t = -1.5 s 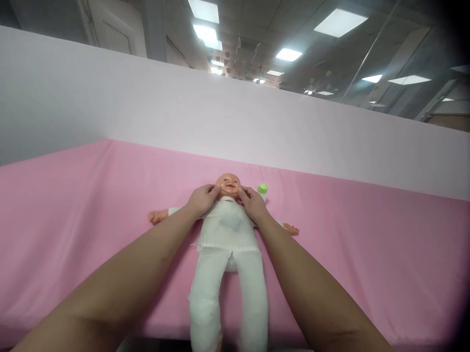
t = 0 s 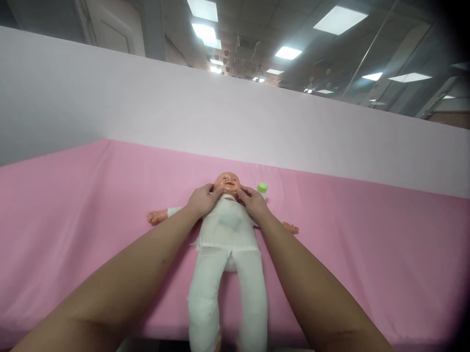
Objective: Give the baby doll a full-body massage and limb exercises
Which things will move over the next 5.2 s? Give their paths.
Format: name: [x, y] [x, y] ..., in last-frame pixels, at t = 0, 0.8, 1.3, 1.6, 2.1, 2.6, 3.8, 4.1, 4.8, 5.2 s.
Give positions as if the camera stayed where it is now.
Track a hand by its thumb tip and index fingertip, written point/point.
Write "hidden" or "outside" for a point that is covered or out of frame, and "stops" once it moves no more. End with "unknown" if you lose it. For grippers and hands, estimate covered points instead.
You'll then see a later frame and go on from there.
left hand: [222, 186]/[218, 191] [223, 188]/[219, 190] [227, 192]/[218, 192] [222, 186]/[219, 190] [234, 172]/[235, 173] unknown
right hand: [237, 189]/[236, 187] [237, 189]/[237, 188] [230, 193]/[238, 190] [238, 190]/[237, 190] [260, 194]/[261, 179] [260, 195]/[259, 180] [193, 235]/[196, 197] [195, 228]/[200, 189] [195, 235]/[195, 197] [201, 222]/[208, 189]

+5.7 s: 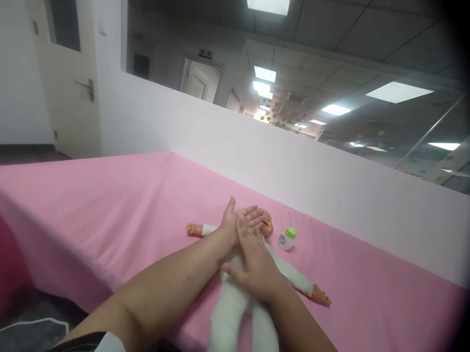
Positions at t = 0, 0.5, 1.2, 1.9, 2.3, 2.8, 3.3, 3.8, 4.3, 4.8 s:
baby doll in white clothes: [247, 280] [247, 280] [247, 280] [247, 280] [247, 280] [247, 280] [241, 269] [245, 278] [247, 274] [241, 274]
left hand: [236, 197]/[256, 206] [228, 198]/[248, 208] [239, 204]/[260, 216] [241, 206]/[262, 219] [233, 201]/[255, 211] [242, 204]/[258, 216] [248, 246]/[254, 232] [250, 251]/[255, 233] [258, 294]/[276, 270] [245, 249]/[240, 229]
right hand: [224, 264]/[238, 220] [229, 293]/[234, 241] [229, 268]/[239, 229] [229, 266]/[240, 228] [226, 281]/[232, 237] [236, 266]/[237, 239] [264, 307]/[252, 271] [264, 270]/[263, 243] [272, 257]/[268, 239] [264, 296]/[257, 259]

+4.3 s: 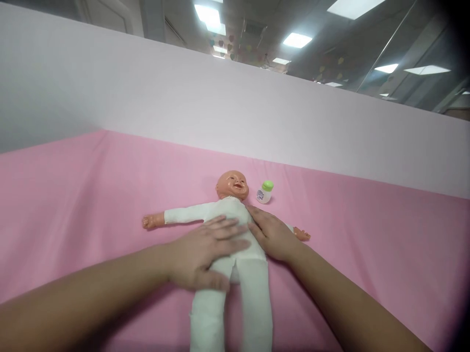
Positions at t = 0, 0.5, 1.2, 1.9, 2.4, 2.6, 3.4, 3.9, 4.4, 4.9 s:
left hand: [235, 283]/[253, 243] [218, 226]/[211, 204] [224, 239]/[223, 207] [220, 223]/[221, 201] [220, 224]/[220, 203] [220, 224]/[221, 203] [222, 227]/[222, 202] [218, 223]/[222, 204] unknown
right hand: [249, 223]/[243, 206] [245, 275]/[231, 237] [248, 223]/[244, 203] [249, 227]/[247, 205] [237, 281]/[222, 234] [250, 226]/[244, 206] [253, 223]/[247, 207] [245, 243]/[237, 215] [291, 234]/[283, 220] [284, 218]/[282, 207]

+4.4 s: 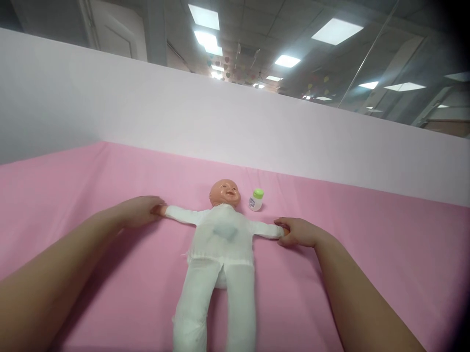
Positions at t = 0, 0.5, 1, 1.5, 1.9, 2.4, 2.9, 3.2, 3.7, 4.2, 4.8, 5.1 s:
right hand: [281, 241]/[274, 227] [274, 225]/[273, 215] [282, 217]/[276, 209] [276, 218]/[278, 219] [281, 213]/[280, 217] [282, 219]/[283, 220] [283, 220]/[280, 216] [280, 219]/[283, 222] [284, 221]/[279, 218] [282, 214]/[282, 223] [280, 220]/[282, 223] [283, 215]/[280, 221]

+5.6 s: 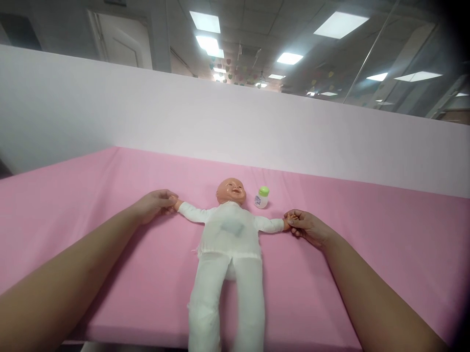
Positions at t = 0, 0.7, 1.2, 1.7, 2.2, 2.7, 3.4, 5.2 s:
left hand: [179, 201]/[177, 199] [178, 201]/[178, 197] [178, 195]/[176, 199] [186, 202]/[188, 197] [209, 226]/[216, 216] [197, 201]/[198, 199] [210, 237]/[224, 225] [192, 200]/[186, 194]
right hand: [288, 220]/[287, 218] [289, 219]/[287, 213] [288, 212]/[288, 219] [285, 217]/[280, 210] [260, 230]/[255, 219] [276, 211]/[279, 195] [255, 239]/[248, 228] [276, 214]/[277, 205]

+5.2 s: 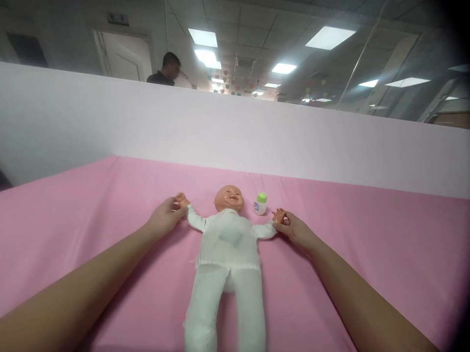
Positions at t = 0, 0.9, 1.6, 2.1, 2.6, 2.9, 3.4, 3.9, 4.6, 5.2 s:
left hand: [190, 209]/[185, 203] [188, 209]/[184, 213] [208, 248]/[217, 237] [189, 209]/[187, 210] [201, 234]/[204, 223] [208, 251]/[216, 238] [186, 207]/[183, 212] [210, 247]/[218, 234] [181, 209]/[175, 202] [188, 211]/[179, 204]
right hand: [275, 221]/[276, 211] [275, 213]/[279, 205] [253, 255]/[245, 241] [279, 212]/[284, 204] [265, 232]/[266, 215] [252, 256]/[243, 243] [277, 216]/[280, 214] [254, 254]/[248, 241] [280, 220]/[283, 214] [248, 319]/[240, 283]

